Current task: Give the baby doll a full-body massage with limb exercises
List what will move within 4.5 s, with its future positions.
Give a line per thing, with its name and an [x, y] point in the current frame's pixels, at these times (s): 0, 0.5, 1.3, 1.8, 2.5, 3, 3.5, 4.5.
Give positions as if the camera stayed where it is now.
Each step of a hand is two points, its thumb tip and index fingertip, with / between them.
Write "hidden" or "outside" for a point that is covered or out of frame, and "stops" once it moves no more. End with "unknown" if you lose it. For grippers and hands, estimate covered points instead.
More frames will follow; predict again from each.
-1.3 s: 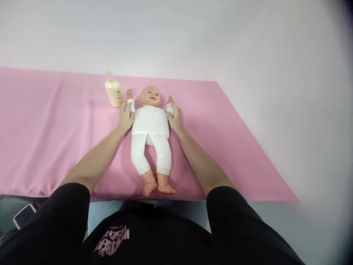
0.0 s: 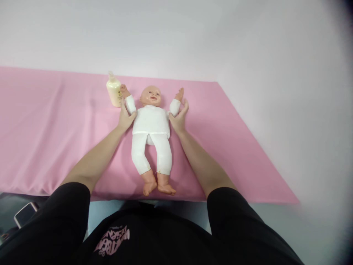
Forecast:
right hand: [169, 111]/[183, 98] [160, 119]/[162, 115] [168, 111]/[176, 100] unknown

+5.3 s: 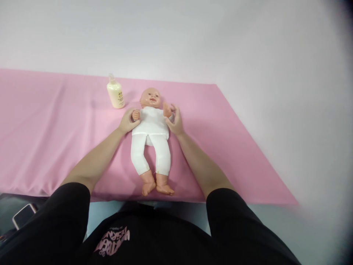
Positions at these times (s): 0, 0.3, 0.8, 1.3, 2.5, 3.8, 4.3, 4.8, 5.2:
left hand: [141, 119]/[139, 111] [143, 122]/[140, 117] [142, 117]/[139, 110] [136, 113]/[130, 102] [142, 120]/[138, 115] [136, 112]/[130, 102] [137, 114]/[132, 105] unknown
right hand: [163, 118]/[169, 104] [159, 124]/[159, 118] [164, 117]/[165, 105] [169, 113]/[171, 104] [163, 118]/[166, 110] [170, 111]/[177, 103] [167, 114]/[172, 108] [165, 113]/[179, 99] [161, 119]/[164, 116]

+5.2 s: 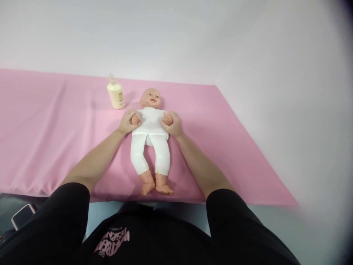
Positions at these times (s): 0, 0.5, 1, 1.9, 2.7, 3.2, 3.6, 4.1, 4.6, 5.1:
left hand: [142, 121]/[139, 116] [144, 122]/[141, 117] [137, 113]/[131, 101] [139, 115]/[127, 99] [143, 121]/[140, 116] [140, 115]/[130, 101] [138, 113]/[133, 104] [136, 113]/[133, 106] [137, 113]/[131, 103] [143, 121]/[140, 116]
right hand: [161, 120]/[164, 117] [158, 123]/[161, 118] [166, 114]/[172, 102] [164, 113]/[180, 100] [158, 122]/[161, 118] [167, 112]/[178, 101] unknown

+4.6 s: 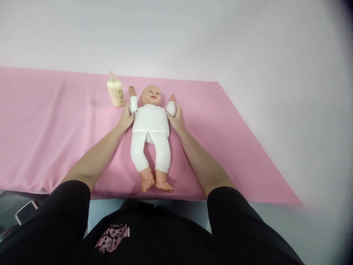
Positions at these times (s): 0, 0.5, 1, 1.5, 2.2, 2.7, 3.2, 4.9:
left hand: [137, 111]/[131, 100] [144, 118]/[140, 113] [140, 112]/[132, 98] [136, 111]/[134, 103] [139, 112]/[126, 96] [143, 120]/[140, 113] [143, 118]/[140, 109] [139, 113]/[129, 97]
right hand: [166, 112]/[174, 102] [159, 121]/[162, 117] [164, 112]/[169, 100] [170, 112]/[171, 105] [166, 111]/[178, 97] [159, 119]/[161, 115] [160, 118]/[162, 108] [166, 112]/[177, 100]

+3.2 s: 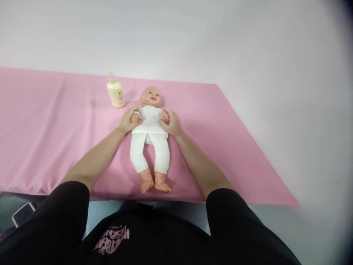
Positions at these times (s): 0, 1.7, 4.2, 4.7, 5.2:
left hand: [143, 120]/[139, 110] [139, 114]/[129, 98] unknown
right hand: [159, 120]/[161, 109] [165, 113]/[176, 102] [164, 113]/[178, 99] [159, 121]/[160, 119] [159, 119]/[165, 105]

